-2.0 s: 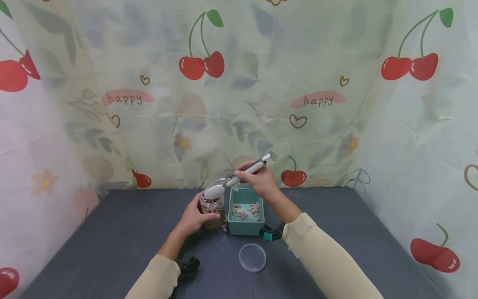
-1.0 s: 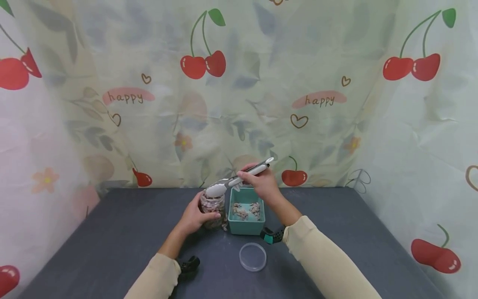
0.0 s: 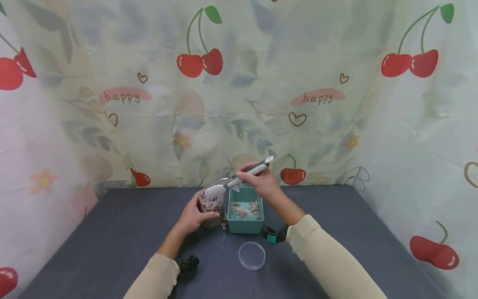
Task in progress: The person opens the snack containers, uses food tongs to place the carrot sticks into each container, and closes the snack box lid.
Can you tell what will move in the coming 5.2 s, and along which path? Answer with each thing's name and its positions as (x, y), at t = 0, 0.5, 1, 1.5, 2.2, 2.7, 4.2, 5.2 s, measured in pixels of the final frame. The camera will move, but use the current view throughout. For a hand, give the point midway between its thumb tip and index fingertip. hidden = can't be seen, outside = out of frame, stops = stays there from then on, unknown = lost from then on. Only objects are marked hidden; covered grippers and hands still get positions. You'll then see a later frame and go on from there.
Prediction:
white and metal food tongs: (238, 178) (250, 173) (264, 172) (278, 177) (296, 188) (310, 192) (308, 204) (308, 209)
right hand: (239, 172) (253, 166) (269, 166) (281, 170) (299, 181) (311, 186) (316, 203) (321, 216)

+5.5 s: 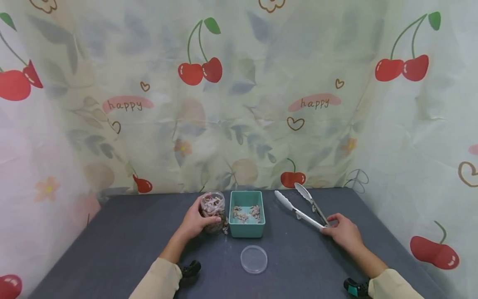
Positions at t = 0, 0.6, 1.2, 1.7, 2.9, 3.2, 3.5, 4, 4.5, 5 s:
clear round plastic lid: (254, 259) (254, 259) (254, 259) (254, 259) (254, 259) (253, 259) (253, 258) (258, 251) (261, 240) (261, 224)
right hand: (321, 223) (321, 221) (303, 210) (285, 218) (250, 250) (248, 255) (249, 256) (252, 248) (255, 237) (254, 221)

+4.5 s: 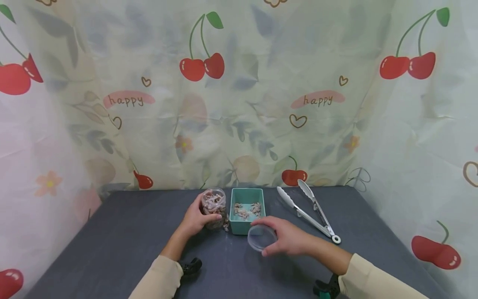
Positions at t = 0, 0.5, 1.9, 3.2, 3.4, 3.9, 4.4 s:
clear round plastic lid: (262, 238) (262, 222) (238, 186) (213, 196) stops
right hand: (256, 235) (255, 219) (233, 185) (210, 198) stops

